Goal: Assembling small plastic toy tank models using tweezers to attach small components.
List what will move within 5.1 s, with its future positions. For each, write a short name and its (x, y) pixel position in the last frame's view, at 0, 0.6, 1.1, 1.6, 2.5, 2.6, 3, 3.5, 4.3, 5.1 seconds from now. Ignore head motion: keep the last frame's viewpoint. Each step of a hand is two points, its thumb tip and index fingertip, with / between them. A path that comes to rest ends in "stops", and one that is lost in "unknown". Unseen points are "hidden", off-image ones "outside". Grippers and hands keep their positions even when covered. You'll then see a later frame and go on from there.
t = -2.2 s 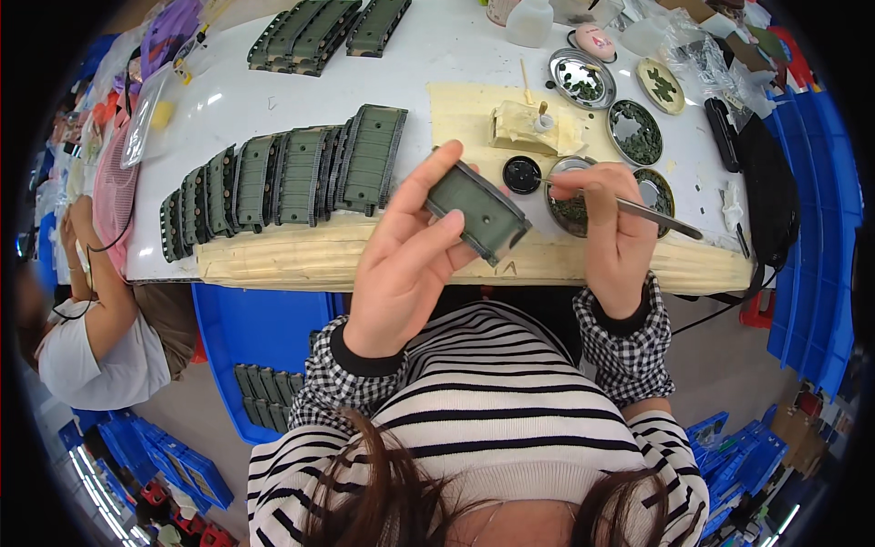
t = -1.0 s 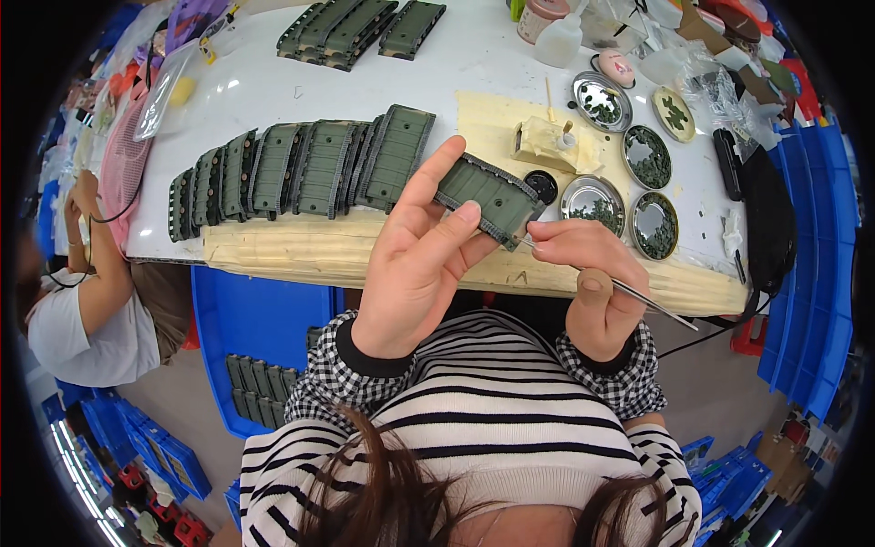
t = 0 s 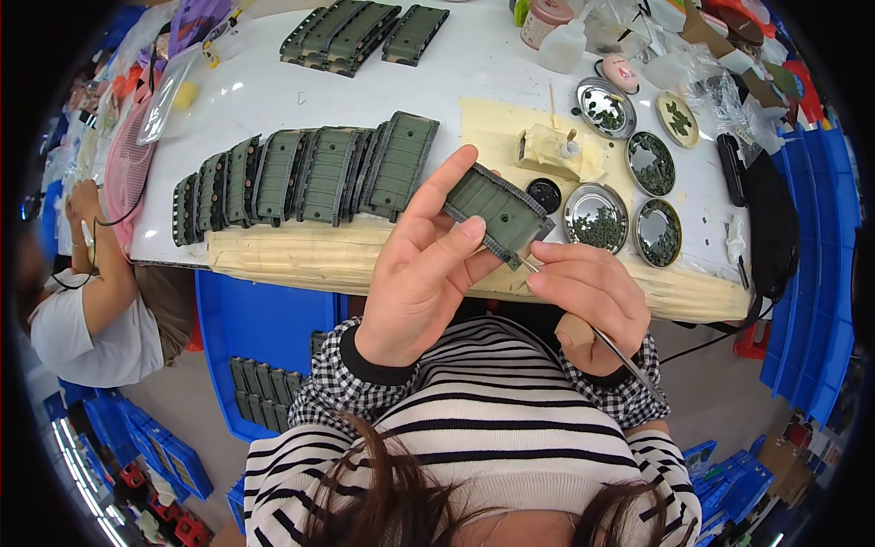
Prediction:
green toy tank hull: (498, 213) (498, 213) (517, 261) (520, 253) (497, 258) (496, 257) (505, 266) (505, 267) (507, 269) (509, 245)
metal tweezers: (596, 330) (597, 332) (594, 287) (590, 282) (606, 293) (605, 303) (608, 348) (600, 346) (594, 350) (626, 345)
left hand: (474, 218)/(473, 155) (478, 220)/(471, 151) (484, 247)/(524, 207) (468, 218)/(519, 254) (497, 269)/(507, 245) (497, 267)/(504, 241) (482, 277)/(508, 244) unknown
right hand: (531, 332)/(532, 275) (533, 343)/(537, 276) (554, 282)/(555, 240) (547, 265)/(553, 230) (552, 310)/(585, 227) (552, 325)/(585, 250) (561, 332)/(566, 292) (557, 326)/(563, 290) (550, 324)/(558, 292) (559, 335)/(581, 297)

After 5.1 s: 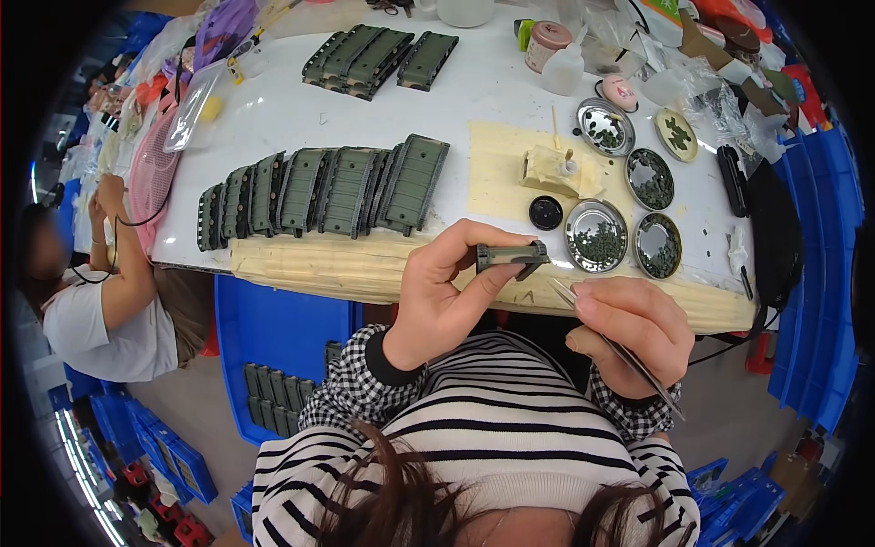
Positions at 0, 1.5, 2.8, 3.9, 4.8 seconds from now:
green toy tank hull: (511, 257) (503, 247) (497, 220) (475, 281) (494, 268)
metal tweezers: (618, 347) (608, 330) (651, 293) (666, 181) (658, 180)
left hand: (515, 266)/(521, 239) (482, 259)/(514, 227) (504, 221)/(504, 196) (462, 241)/(502, 217) (506, 275)/(491, 236)
right hand: (557, 340)/(574, 302) (546, 320)/(564, 283) (601, 276)/(612, 244) (651, 186)/(660, 183) (651, 182)/(656, 177)

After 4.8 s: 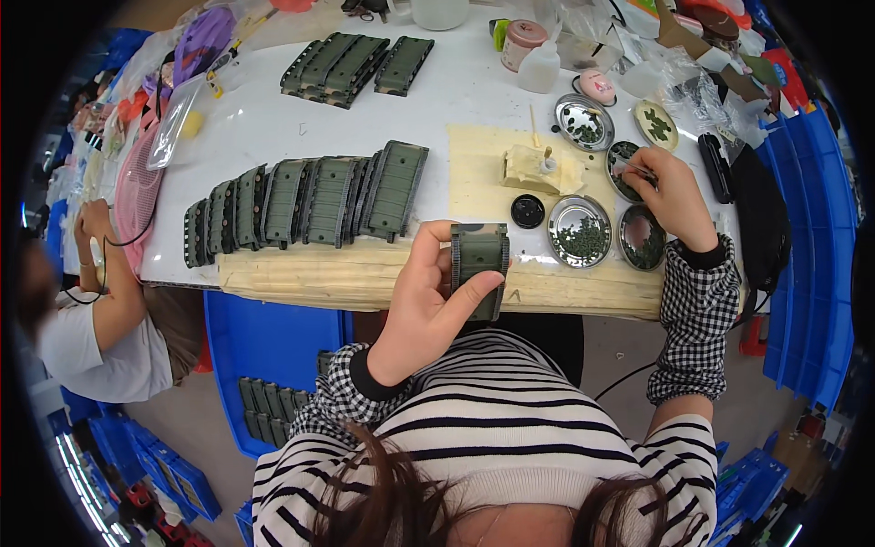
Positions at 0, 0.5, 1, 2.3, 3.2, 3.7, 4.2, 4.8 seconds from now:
green toy tank hull: (479, 269) (488, 277) (512, 275) (511, 284) (494, 281) stops
metal tweezers: (640, 172) (651, 247) (591, 311) (552, 321) (655, 237) (649, 233) (647, 235) (656, 229)
left hand: (491, 276)/(474, 238) (496, 273)/(486, 210) (513, 260)/(519, 263) (508, 296)/(469, 196) (502, 282)/(504, 245) (493, 271)/(465, 200) (490, 279)/(498, 245) (496, 280)/(506, 272)
right hand: (633, 175)/(637, 169) (606, 229)/(606, 216) (537, 264)/(531, 241) (555, 272)/(544, 243) (649, 240)/(649, 223) (647, 231)/(644, 220) (649, 239)/(648, 226) (652, 233)/(653, 222)

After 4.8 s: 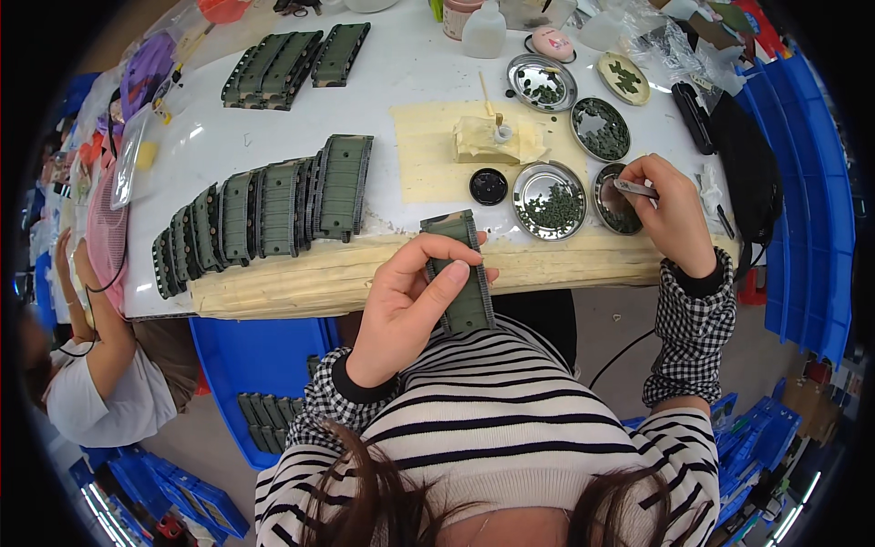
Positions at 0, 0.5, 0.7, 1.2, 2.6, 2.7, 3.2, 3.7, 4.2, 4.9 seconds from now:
green toy tank hull: (458, 272) (465, 275) (474, 277) (462, 273) (464, 287) (465, 287) (471, 292) (472, 271) (457, 260) (481, 283)
metal tweezers: (636, 189) (618, 194) (630, 199) (514, 322) (534, 332) (532, 337) (533, 345) (581, 306) (608, 278) (599, 268)
left hand: (460, 267)/(471, 257) (467, 271)/(481, 263) (475, 275)/(489, 271) (453, 254)/(466, 266) (468, 304)/(463, 216) (465, 307)/(461, 217) (470, 305)/(475, 221) (473, 290)/(473, 218) (454, 277)/(448, 211) (483, 302)/(487, 239)
right hand: (631, 193)/(631, 181) (631, 194)/(627, 183) (632, 204)/(630, 190) (479, 265)/(481, 249) (490, 269)/(483, 251) (489, 273)/(482, 253) (496, 279)/(484, 255) (516, 257)/(514, 233) (533, 250)/(526, 222) (514, 289)/(511, 252)

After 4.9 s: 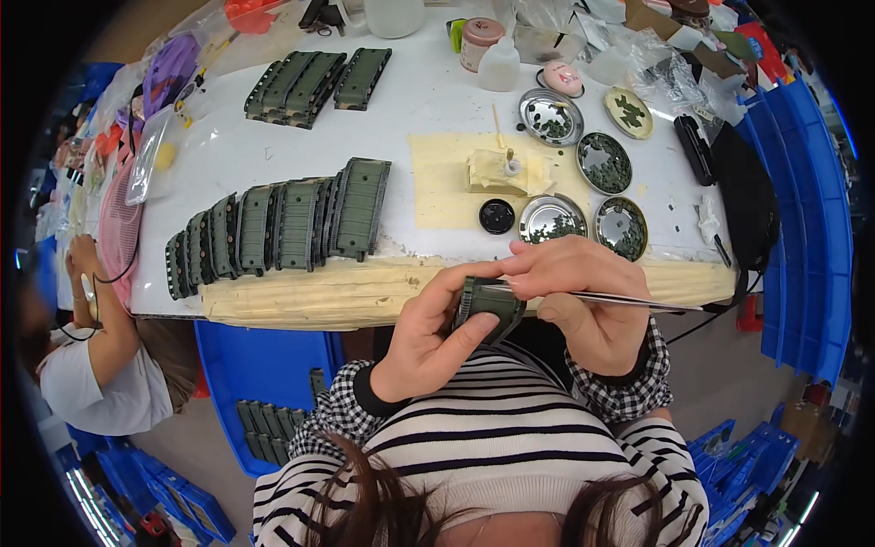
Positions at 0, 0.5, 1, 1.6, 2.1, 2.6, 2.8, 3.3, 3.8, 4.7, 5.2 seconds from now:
green toy tank hull: (487, 308) (486, 309) (474, 300) (454, 305) (460, 314) (459, 307) (445, 299) (443, 306) (447, 313) (444, 282) (460, 287)
metal tweezers: (595, 297) (579, 300) (619, 231) (602, 196) (570, 239) (594, 215) (564, 197) (576, 294) (569, 291) (554, 185) (589, 240)
thin glue applicator stick: (510, 155) (510, 155) (510, 155) (537, 163) (503, 235) (525, 177) (520, 158) (506, 158) (506, 158) (510, 155) (504, 253)
left hand: (488, 325)/(493, 267) (490, 322)/(495, 267) (475, 304)/(477, 257) (429, 261)/(469, 231) (435, 264)/(487, 237) (433, 263)/(474, 232) (420, 258)/(459, 225) (418, 262)/(460, 231) (427, 270)/(469, 240) (443, 285)/(438, 226) (450, 302)/(473, 244)
right hand: (517, 314)/(516, 280) (510, 306)/(509, 283) (584, 208)/(573, 197) (551, 168)/(556, 153) (526, 215)/(512, 210) (549, 176)/(545, 170) (529, 160)/(538, 143) (525, 295)/(511, 254) (519, 286)/(506, 264) (520, 164)/(526, 142) (531, 225)/(532, 209)

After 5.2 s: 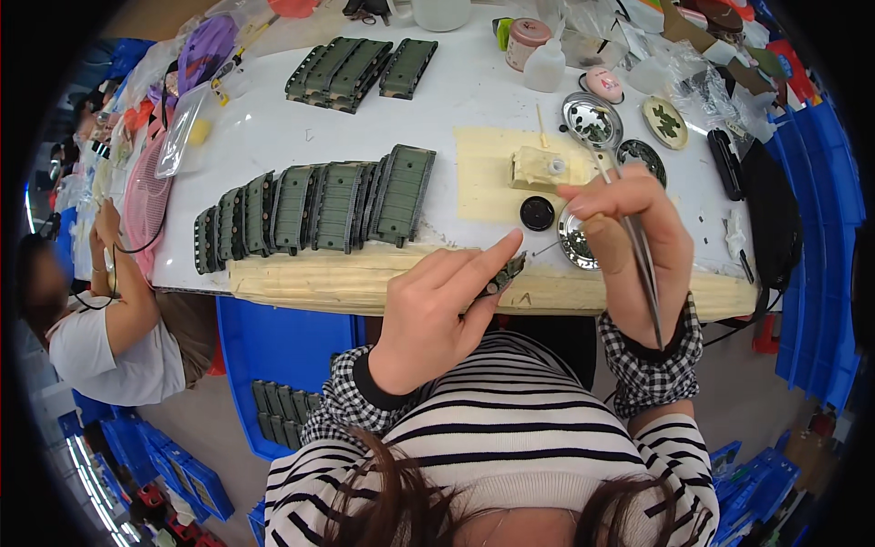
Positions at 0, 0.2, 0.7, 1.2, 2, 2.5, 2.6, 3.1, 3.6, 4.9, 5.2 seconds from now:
green toy tank hull: (500, 278) (506, 285) (503, 284) (472, 269) (409, 177) (433, 197) (432, 192) (263, 366) (311, 372) (306, 366) (306, 366)
green toy tank hull: (402, 194) (402, 194) (402, 194) (402, 194) hidden hidden hidden (257, 360) (304, 374) (290, 369) (290, 369)
metal tweezers: (633, 239) (609, 250) (603, 247) (596, 192) (667, 256) (683, 290) (684, 296) (690, 330) (640, 329) (622, 321) (603, 319)
thin glue applicator stick: (552, 245) (543, 256) (535, 256) (561, 151) (557, 152) (557, 152) (557, 152) hidden hidden hidden hidden
left hand: (488, 292)/(517, 235) (488, 293)/(524, 240) (483, 292)/(521, 242) (491, 271)/(482, 222) (427, 190)/(386, 138) (431, 220)/(411, 152) (426, 219)/(408, 152) (285, 349)/(255, 315) (329, 376)/(303, 359) (287, 355)/(273, 349) (356, 249)/(271, 223)
right hand: (578, 220)/(581, 205) (557, 234)/(557, 230) (552, 232)/(553, 228) (571, 158)/(576, 142) (630, 215)/(640, 182) (654, 260)/(657, 231) (656, 264)/(660, 236) (671, 271)/(663, 243) (607, 275)/(597, 247) (586, 284)/(581, 257) (564, 290)/(557, 260)

